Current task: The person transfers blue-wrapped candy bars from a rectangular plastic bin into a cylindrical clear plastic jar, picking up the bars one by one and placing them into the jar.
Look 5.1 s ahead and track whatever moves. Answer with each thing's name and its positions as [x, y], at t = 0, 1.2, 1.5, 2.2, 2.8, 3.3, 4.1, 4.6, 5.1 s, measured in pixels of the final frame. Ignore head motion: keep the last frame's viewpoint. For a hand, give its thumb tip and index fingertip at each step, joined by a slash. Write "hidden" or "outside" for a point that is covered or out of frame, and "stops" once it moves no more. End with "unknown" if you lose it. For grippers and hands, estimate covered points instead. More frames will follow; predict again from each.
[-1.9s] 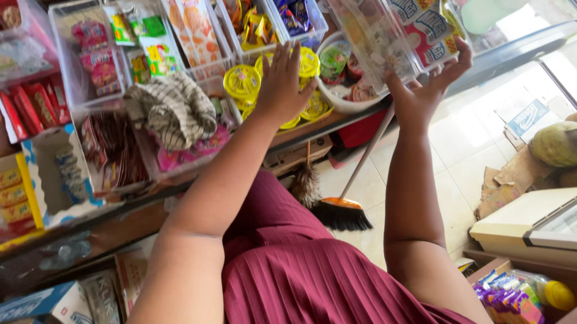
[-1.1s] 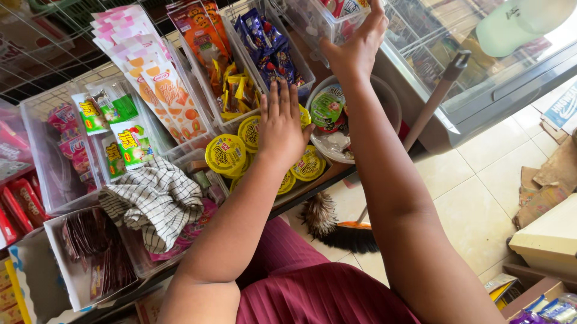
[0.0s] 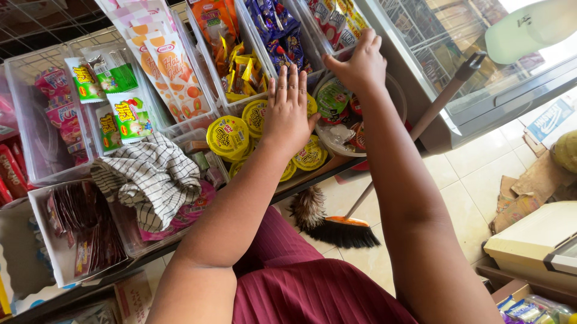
clear bin of red and yellow snack packets: [334, 25] [330, 38] [325, 51] [325, 51] [325, 51] hidden hidden hidden hidden
rectangular clear bin of blue candy bars: [279, 34] [279, 34] [279, 34] [292, 44] [304, 29] [342, 44] [243, 277] [250, 260] [245, 265]
left hand: [319, 113]/[300, 70] [319, 114]/[301, 73] [303, 133]/[278, 87] [292, 144]/[264, 102] [291, 143]/[263, 101] [296, 143]/[269, 100] [209, 323]/[131, 280] [235, 296]/[189, 272] [240, 293]/[190, 271]
right hand: [327, 59]/[367, 34] [367, 42]/[368, 30] [329, 84]/[317, 67] [317, 68]/[313, 63] [340, 43]/[339, 40] [394, 81]/[388, 78] [320, 253]/[316, 258] [307, 219]/[296, 229] [239, 283]/[217, 252]

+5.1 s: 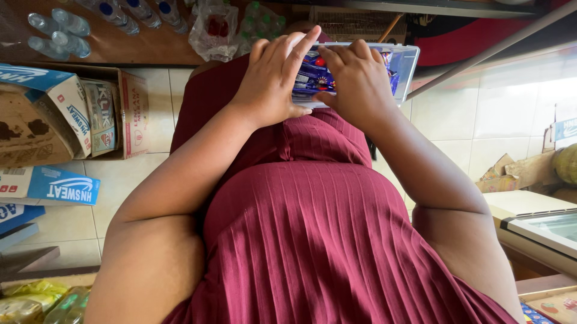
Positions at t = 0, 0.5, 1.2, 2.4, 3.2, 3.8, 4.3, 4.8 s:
bunch of blue-wrapped candy bars: hidden hidden hidden [333, 18] [317, 29] [295, 30] [268, 43] [322, 81]
left hand: [310, 111]/[315, 29] [306, 113]/[310, 30] [306, 105]/[300, 15] [322, 20]/[338, 17] [316, 44]/[325, 15] [274, 9]/outside [251, 20]/[266, 13] [313, 47]/[334, 52]
right hand: [317, 99]/[322, 46] [332, 97]/[334, 71] [325, 81]/[330, 59] [376, 45]/[364, 36] [332, 72]/[321, 51] [333, 61]/[336, 31] [350, 74]/[351, 63] [344, 75]/[342, 74]

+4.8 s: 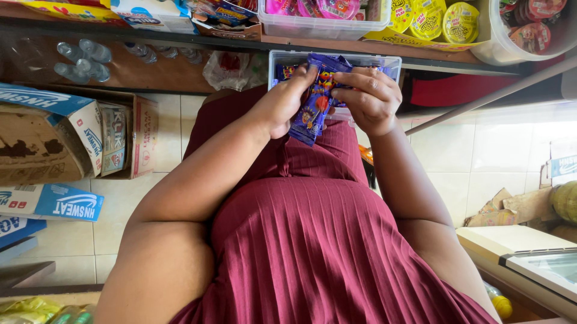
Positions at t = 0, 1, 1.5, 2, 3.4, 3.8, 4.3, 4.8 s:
bunch of blue-wrapped candy bars: [317, 97] [330, 91] [327, 86] [325, 77] [336, 79] [332, 71] stops
left hand: [310, 67]/[329, 72] [317, 94]/[328, 45] [330, 90]/[323, 32] [317, 60]/[325, 30] [329, 60]/[341, 43] [348, 97]/[328, 26] [341, 85]/[330, 38] [342, 89]/[335, 52]
right hand: [337, 92]/[335, 90] [355, 74]/[368, 38] [348, 91]/[350, 79] [355, 95]/[348, 80] [347, 66]/[355, 55] [346, 56]/[352, 50] [351, 47]/[357, 44] [351, 52]/[355, 47]

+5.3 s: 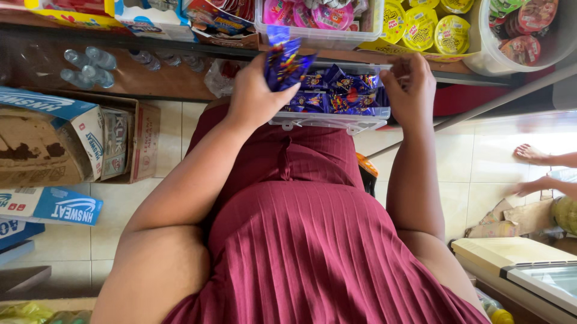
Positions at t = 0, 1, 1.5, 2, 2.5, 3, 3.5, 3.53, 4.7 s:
rectangular clear bin of blue candy bars: [328, 95] [299, 90] [159, 140] [102, 191] [73, 221] outside outside outside outside
bunch of blue-wrapped candy bars: [285, 61] [225, 77] [83, 167] [58, 252] [45, 302] outside outside outside outside
white and blue cardboard box: [50, 206] [50, 206] [50, 206] [50, 206] [50, 206] [50, 206] [127, 224] [128, 223] [132, 243]
left hand: [295, 85]/[281, 58] [246, 97]/[248, 81] [118, 176]/[108, 152] [89, 246]/[71, 226] [77, 280]/[63, 269] outside outside outside outside
right hand: [384, 75]/[396, 63] [362, 89]/[372, 49] [211, 101]/[194, 70] [131, 125]/[130, 121] [135, 143]/[133, 144] [114, 234]/[114, 235] [67, 275]/[77, 251] [68, 272]/[78, 248] [119, 217]/[101, 202]

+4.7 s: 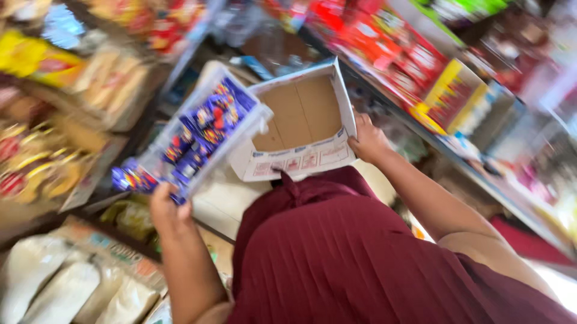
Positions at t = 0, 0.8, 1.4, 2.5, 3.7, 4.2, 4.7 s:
rectangular clear bin of blue candy bars: [206, 135] [236, 121] [257, 143] [269, 131] [492, 178] [544, 229] [468, 274]
bunch of blue-wrapped candy bars: [140, 180] [185, 184] [206, 193] [214, 164] [407, 115] [447, 179] [413, 239]
white and blue cardboard box: [293, 121] [294, 105] [254, 80] [261, 72] stops
round clear plastic jar lid: hidden hidden hidden hidden [576, 315] outside outside
left hand: [175, 187]/[164, 159] [218, 181]/[206, 168] [235, 194]/[227, 183] [244, 169]/[228, 148] [399, 164]/[440, 127] [432, 218]/[488, 181] [395, 262]/[431, 245]
right hand: [350, 138]/[354, 111] [325, 125]/[330, 86] [288, 87]/[281, 68] [397, 18]/[421, 22] outside outside outside

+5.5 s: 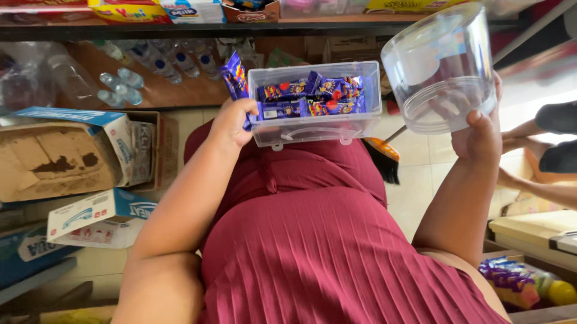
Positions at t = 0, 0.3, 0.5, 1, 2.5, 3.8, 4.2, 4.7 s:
rectangular clear bin of blue candy bars: [314, 102] [316, 90] [320, 95] [325, 81] [331, 70] stops
bunch of blue-wrapped candy bars: [238, 83] [246, 71] [251, 75] [258, 63] hidden hidden hidden hidden
cylindrical clear plastic jar: [439, 69] [430, 67] [424, 59] [421, 56] [382, 77] [251, 53] [264, 44] outside
round clear plastic jar lid: [447, 106] [441, 101] [444, 91] [435, 86] [437, 91] outside outside hidden
left hand: [255, 112]/[257, 103] [264, 98]/[269, 89] [268, 99]/[270, 87] [279, 79]/[275, 71] [342, 133]/[341, 8] [167, 32]/[233, 3] [176, 20]/outside [306, 58]/outside
right hand: [470, 118]/[486, 75] [466, 112]/[475, 63] [467, 100]/[470, 44] [458, 93]/[466, 45] [416, 128]/[438, 34] outside outside outside

